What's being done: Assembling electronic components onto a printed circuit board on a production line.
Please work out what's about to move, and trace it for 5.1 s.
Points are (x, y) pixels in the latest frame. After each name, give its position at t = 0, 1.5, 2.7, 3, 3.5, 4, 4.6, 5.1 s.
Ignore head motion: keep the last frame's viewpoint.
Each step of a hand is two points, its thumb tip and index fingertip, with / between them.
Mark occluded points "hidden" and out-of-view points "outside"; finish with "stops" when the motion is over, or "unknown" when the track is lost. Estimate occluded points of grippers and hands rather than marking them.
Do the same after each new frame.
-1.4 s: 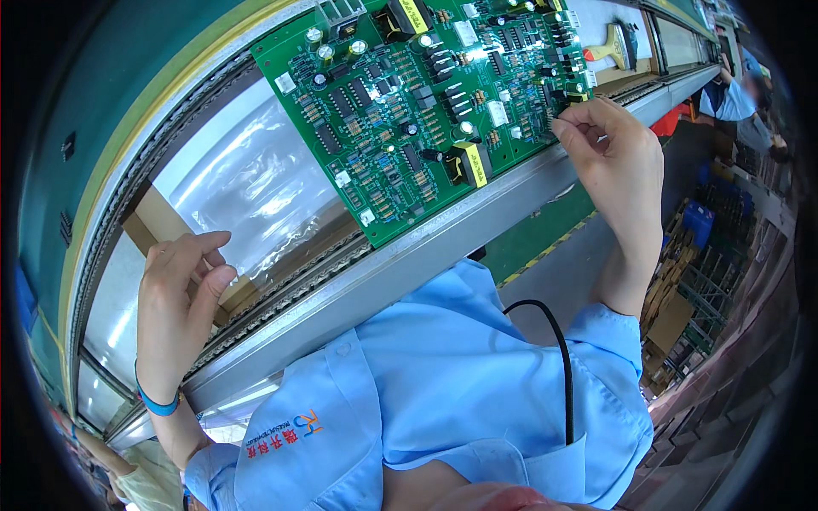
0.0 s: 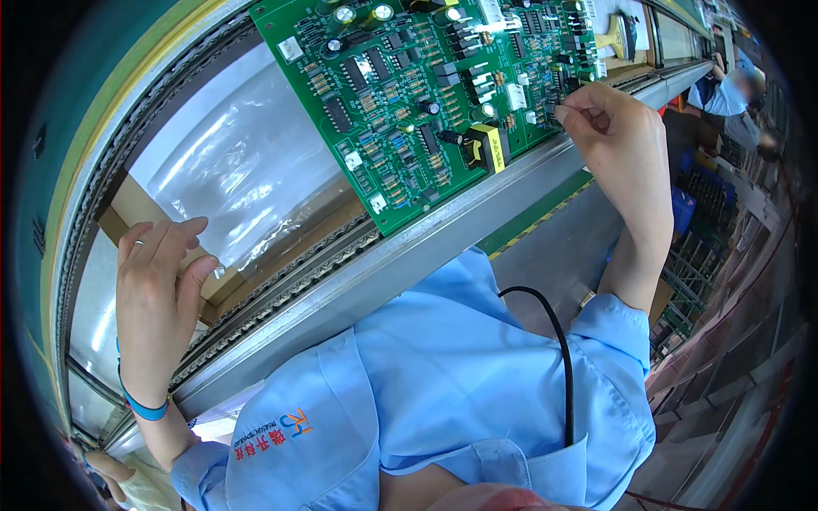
small black IC chip: hidden hidden outside outside (454, 9) (575, 120) (548, 121) (559, 123)
left hand: (205, 258)/(197, 229) (280, 206)/(267, 182) (292, 173)/(271, 158) (289, 174)/(272, 161) (284, 181)/(274, 153) (279, 189)/(273, 159) (270, 196)/(270, 164) (239, 232)/(243, 193)
right hand: (569, 111)/(571, 109) (562, 25)/outside outside unknown

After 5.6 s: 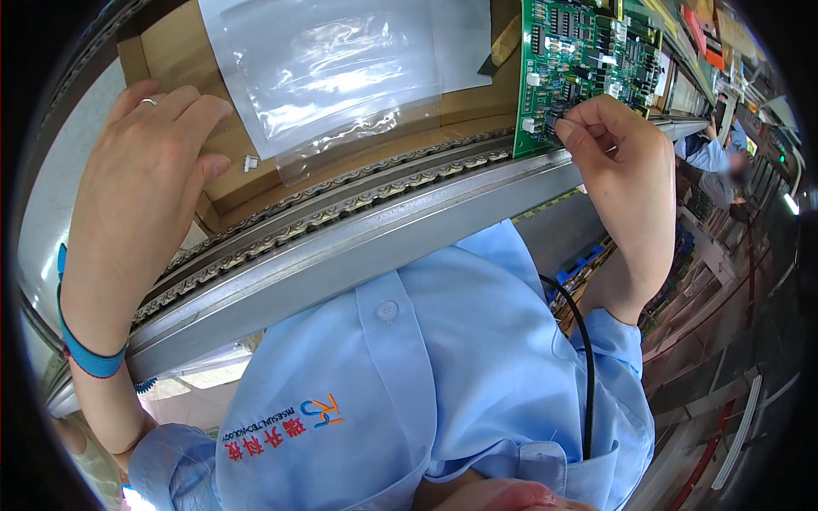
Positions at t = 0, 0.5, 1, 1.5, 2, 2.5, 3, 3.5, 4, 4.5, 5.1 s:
left hand: (203, 151)/(210, 119) (194, 158)/(209, 116) (193, 159)/(209, 117) (198, 152)/(207, 115) (186, 142)/(194, 100) (147, 132)/(155, 66) (231, 114)/(241, 51) (220, 107)/(227, 58) (219, 116)/(226, 64) (232, 114)/(234, 68) (240, 111)/(241, 66)
right hand: (565, 125)/(573, 128) (566, 127)/(574, 130) (567, 126)/(572, 129) (576, 123)/(584, 130) (576, 155)/(564, 121) (607, 138)/(628, 128) (607, 119)/(620, 116) (557, 143)/(593, 120) (535, 101)/(599, 60) (613, 62)/(644, 68) (462, 153)/(494, 141)

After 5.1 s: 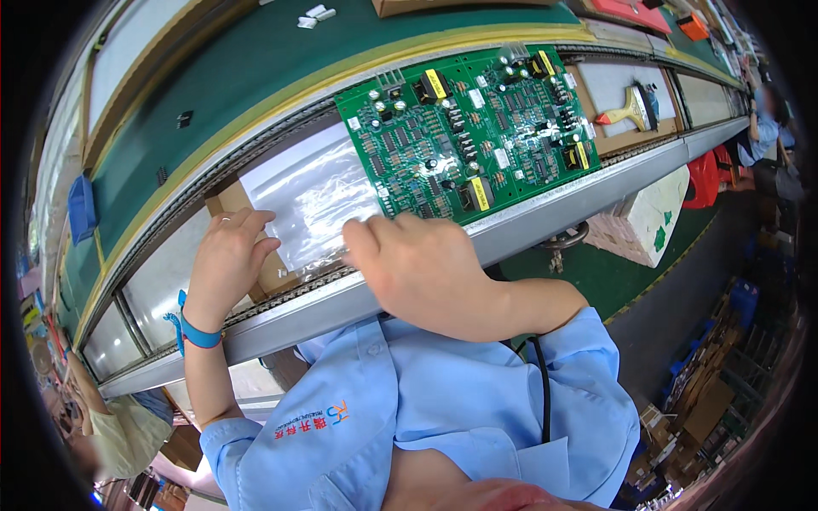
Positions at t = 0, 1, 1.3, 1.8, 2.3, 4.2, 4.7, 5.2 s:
green printed circuit board: (476, 134) (642, 97) (654, 95) (686, 96) (710, 105) stops
right hand: (365, 256)/(374, 243) (562, 120)/(578, 116) (592, 110)/(601, 107) (634, 96)/(643, 94) (454, 16)/outside (394, 120)/(405, 107) (400, 136)/(409, 119) (400, 130)/(411, 115)

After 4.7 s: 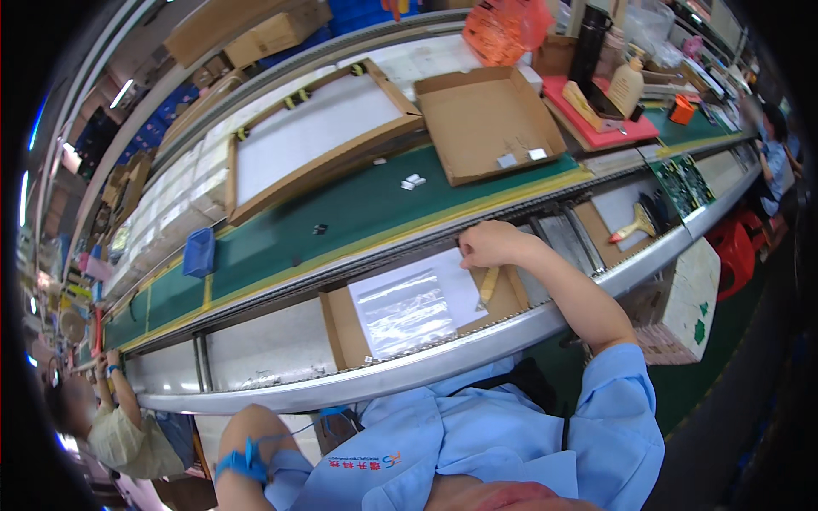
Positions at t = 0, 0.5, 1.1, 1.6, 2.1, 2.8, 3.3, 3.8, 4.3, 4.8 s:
right hand: (465, 268)/(472, 257) (465, 264)/(473, 254) (463, 270)/(471, 259) (474, 270)/(477, 259) (485, 273)/(486, 259) stops

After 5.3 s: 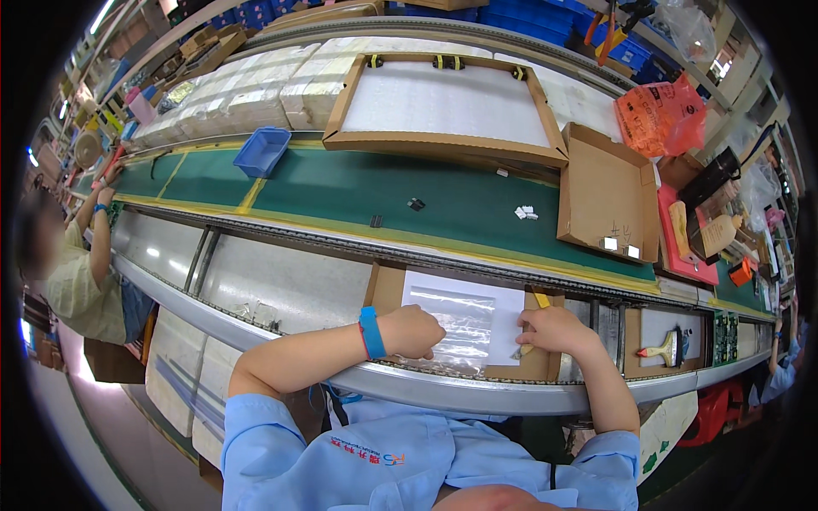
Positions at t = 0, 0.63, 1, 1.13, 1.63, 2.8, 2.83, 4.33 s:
left hand: (428, 359)/(422, 341) (429, 357)/(427, 340) (430, 353)/(431, 337) (432, 351)/(432, 335) (433, 348)/(436, 331) stops

